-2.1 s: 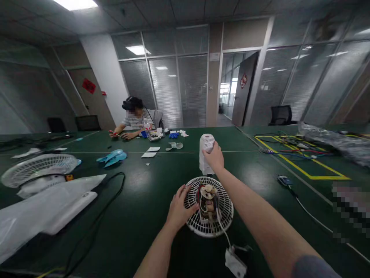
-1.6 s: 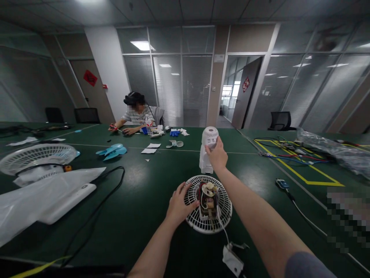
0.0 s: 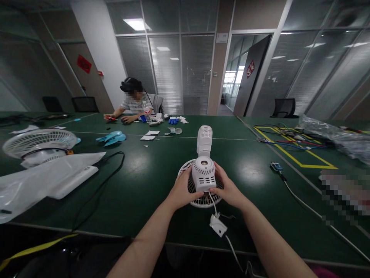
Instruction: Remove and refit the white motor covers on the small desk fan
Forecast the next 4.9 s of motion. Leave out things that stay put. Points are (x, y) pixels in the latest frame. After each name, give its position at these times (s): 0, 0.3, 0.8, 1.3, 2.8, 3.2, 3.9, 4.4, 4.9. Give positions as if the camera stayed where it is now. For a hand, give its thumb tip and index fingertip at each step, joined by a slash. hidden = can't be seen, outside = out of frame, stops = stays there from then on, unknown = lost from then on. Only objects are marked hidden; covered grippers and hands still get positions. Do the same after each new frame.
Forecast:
small white desk fan with grille and motor: (200, 188) (200, 191) (202, 190) (202, 187) (285, 188) (285, 188) (245, 185) (198, 174) (200, 172)
white vented motor cover: (203, 173) (204, 173) (203, 174) (207, 172) (248, 148) (250, 152) stops
left hand: (202, 192)/(194, 165) (201, 192)/(193, 165) (188, 176)/(188, 165) (183, 175)/(185, 171) (187, 183)/(191, 177) (187, 183)/(191, 177) (191, 184)/(194, 176) (195, 187)/(190, 167) (195, 183)/(191, 165)
right hand: (209, 188)/(213, 161) (209, 188)/(213, 162) (209, 189)/(222, 165) (203, 188)/(219, 167) (247, 153)/(256, 151) (250, 156)/(256, 147) (255, 191)/(257, 178) (209, 179)/(206, 164) (203, 138)/(211, 131)

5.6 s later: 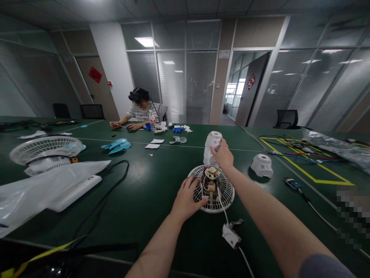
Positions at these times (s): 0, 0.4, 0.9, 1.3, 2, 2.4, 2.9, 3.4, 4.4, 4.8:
small white desk fan with grille and motor: (210, 188) (210, 190) (207, 195) (206, 196) (207, 197) (209, 198) (210, 199) (211, 200) (209, 195) (209, 197)
white vented motor cover: (214, 142) (216, 161) (215, 175) (214, 176) (213, 179) (213, 177) (214, 180) stops
left hand: (206, 199)/(200, 178) (207, 200)/(201, 180) (207, 201)/(199, 179) (207, 201)/(199, 179) (208, 201)/(201, 175) (208, 194)/(202, 173) (212, 198)/(204, 174) (209, 201)/(203, 177) (191, 190)/(195, 184) (192, 191)/(197, 183)
right hand: (213, 146)/(223, 139) (216, 171)/(230, 155) (212, 186)/(221, 167) (210, 189)/(221, 168) (214, 193)/(218, 171) (218, 190)/(225, 167) (223, 191)/(225, 170) (222, 194)/(226, 170) (213, 196)/(231, 173) (211, 197)/(229, 174)

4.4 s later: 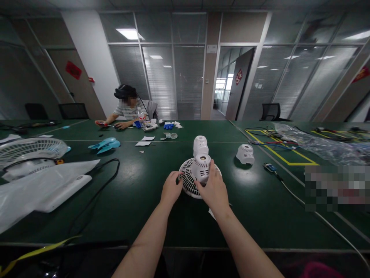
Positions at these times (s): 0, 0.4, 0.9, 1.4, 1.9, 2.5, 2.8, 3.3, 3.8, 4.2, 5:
small white desk fan with grille and motor: (197, 182) (197, 184) (223, 182) (267, 187) (273, 181) (269, 183) (267, 185) (204, 176) (200, 176) stops
white vented motor cover: (202, 168) (202, 168) (233, 171) (281, 168) (247, 142) (247, 148) stops
white vented motor cover: (201, 144) (201, 144) (201, 144) (201, 144) (201, 144) (201, 144) (201, 144) (201, 144) (199, 143) (199, 143) (204, 154)
left hand: (180, 179)/(184, 173) (182, 180)/(186, 173) (181, 179)/(184, 174) (184, 182)/(186, 176) (184, 182)/(187, 176) (184, 182)/(187, 176) (184, 182)/(187, 176) (196, 189)/(193, 171) (194, 185)/(189, 168) stops
right hand: (198, 181)/(213, 160) (197, 182)/(212, 161) (232, 184)/(249, 164) (278, 175)/(299, 163) (245, 147)/(257, 140) (272, 167)/(280, 157) (272, 187)/(277, 178) (201, 181)/(212, 166) (200, 148)/(208, 141) (196, 149)/(204, 146) (202, 166)/(217, 147)

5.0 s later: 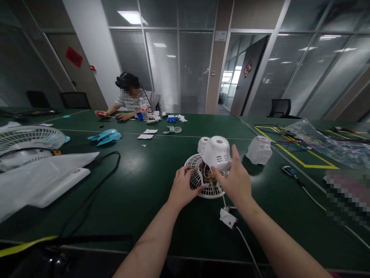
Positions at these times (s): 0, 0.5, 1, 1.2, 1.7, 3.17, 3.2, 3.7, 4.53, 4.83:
small white desk fan with grille and motor: (206, 178) (205, 183) (208, 186) (207, 186) (209, 187) (291, 193) (291, 193) (290, 190) (290, 190) (261, 185)
white vented motor cover: (217, 153) (211, 164) (212, 166) (212, 166) (214, 168) (307, 182) (307, 182) (274, 130) (268, 138) (268, 138)
left hand: (203, 186)/(197, 169) (203, 186)/(196, 164) (205, 183)/(201, 165) (205, 183)/(200, 165) (193, 176)/(194, 167) (192, 183)/(195, 177) stops
right hand: (215, 167)/(235, 146) (206, 178)/(220, 156) (218, 181)/(222, 155) (219, 181)/(224, 155) (224, 179)/(236, 158) (299, 192)/(332, 180) (299, 192)/(331, 180) (273, 140)/(293, 129) (284, 168)/(289, 154) unknown

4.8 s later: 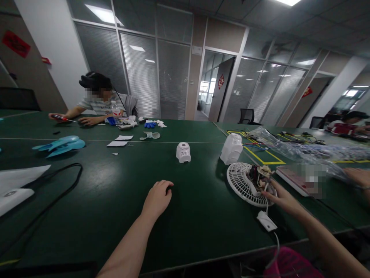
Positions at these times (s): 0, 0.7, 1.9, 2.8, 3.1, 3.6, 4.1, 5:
small white desk fan with grille and motor: (229, 182) (187, 179) (184, 178) (181, 185) (181, 187) (183, 188) stops
white vented motor cover: (183, 152) (183, 152) (187, 146) (183, 167) (183, 167) (183, 167) (185, 167) (187, 169)
left hand: (169, 190)/(173, 184) (180, 194)/(176, 174) (178, 187)/(171, 172) (179, 189)/(171, 168) (178, 187)/(173, 166) (178, 185)/(172, 166) (179, 185)/(173, 166) (182, 187)/(176, 167)

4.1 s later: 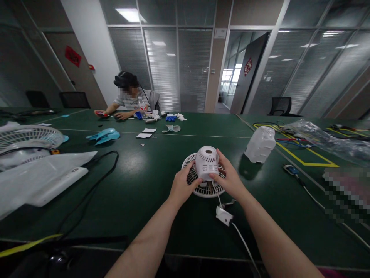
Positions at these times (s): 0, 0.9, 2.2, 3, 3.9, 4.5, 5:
small white desk fan with grille and motor: (204, 184) (206, 185) (206, 190) (210, 186) (292, 185) stops
white vented motor cover: (256, 157) (256, 157) (256, 157) (256, 157) (256, 157) (256, 157) (218, 154)
white vented motor cover: (260, 147) (260, 147) (260, 147) (260, 147) (260, 147) (260, 147) (221, 146)
white vented motor cover: (265, 136) (265, 136) (265, 136) (265, 136) (265, 136) (265, 136) (224, 137)
white vented motor cover: (207, 162) (210, 164) (209, 167) (220, 169) (311, 137) (270, 130) (229, 127)
left hand: (200, 179)/(194, 160) (203, 182)/(197, 161) (201, 186)/(198, 167) (182, 176)/(187, 171) (187, 178)/(191, 173) stops
right hand: (211, 172)/(217, 150) (214, 179)/(220, 151) (217, 182)/(228, 154) (218, 183)/(233, 162) (295, 151)/(332, 138) (259, 142)/(284, 137) (219, 142)/(232, 140)

